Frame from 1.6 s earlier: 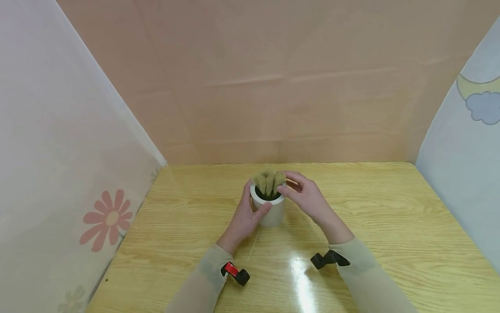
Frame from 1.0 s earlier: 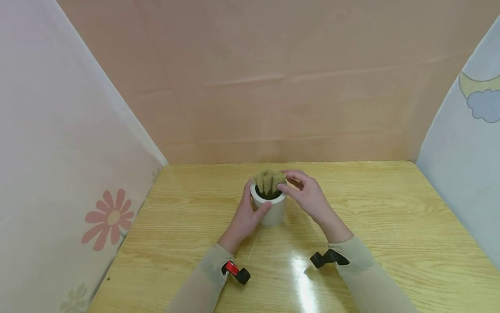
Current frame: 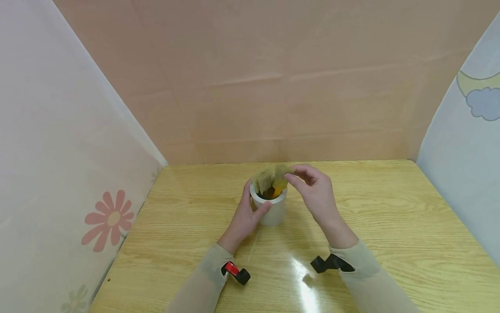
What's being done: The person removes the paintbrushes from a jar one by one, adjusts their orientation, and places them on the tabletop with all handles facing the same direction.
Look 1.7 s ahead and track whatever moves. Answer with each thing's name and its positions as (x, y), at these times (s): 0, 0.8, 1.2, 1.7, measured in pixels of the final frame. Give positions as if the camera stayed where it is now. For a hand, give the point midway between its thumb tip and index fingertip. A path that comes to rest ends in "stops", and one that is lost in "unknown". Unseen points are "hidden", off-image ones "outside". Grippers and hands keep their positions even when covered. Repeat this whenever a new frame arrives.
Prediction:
yellow-handled paintbrush: (279, 185) (307, 168) (321, 172) (319, 183)
right hand: (291, 175) (331, 156) (342, 152) (333, 161)

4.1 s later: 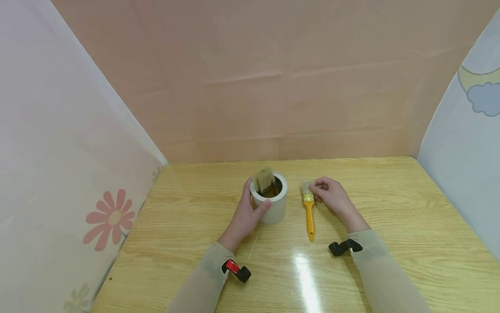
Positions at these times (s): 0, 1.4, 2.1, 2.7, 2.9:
right hand: (315, 188) (315, 189) (317, 181) (310, 171) (308, 169)

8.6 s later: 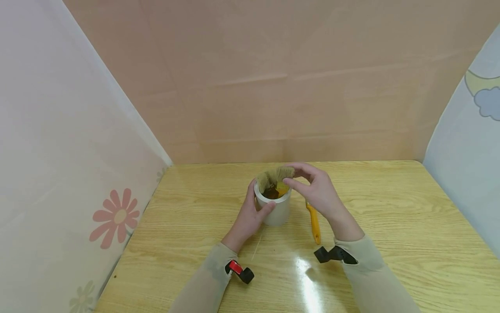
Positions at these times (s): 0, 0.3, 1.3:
yellow-handled paintbrush: (283, 185) (284, 182) (320, 171)
right hand: (289, 175) (294, 170) (341, 150)

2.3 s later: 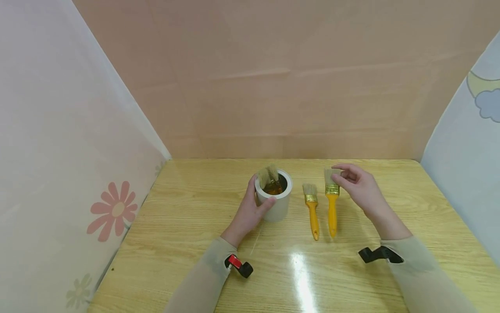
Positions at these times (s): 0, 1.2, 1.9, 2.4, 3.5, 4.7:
yellow-handled paintbrush: (332, 197) (328, 206) stops
right hand: (338, 172) (330, 185) (330, 187) (330, 188) (330, 186) (322, 172)

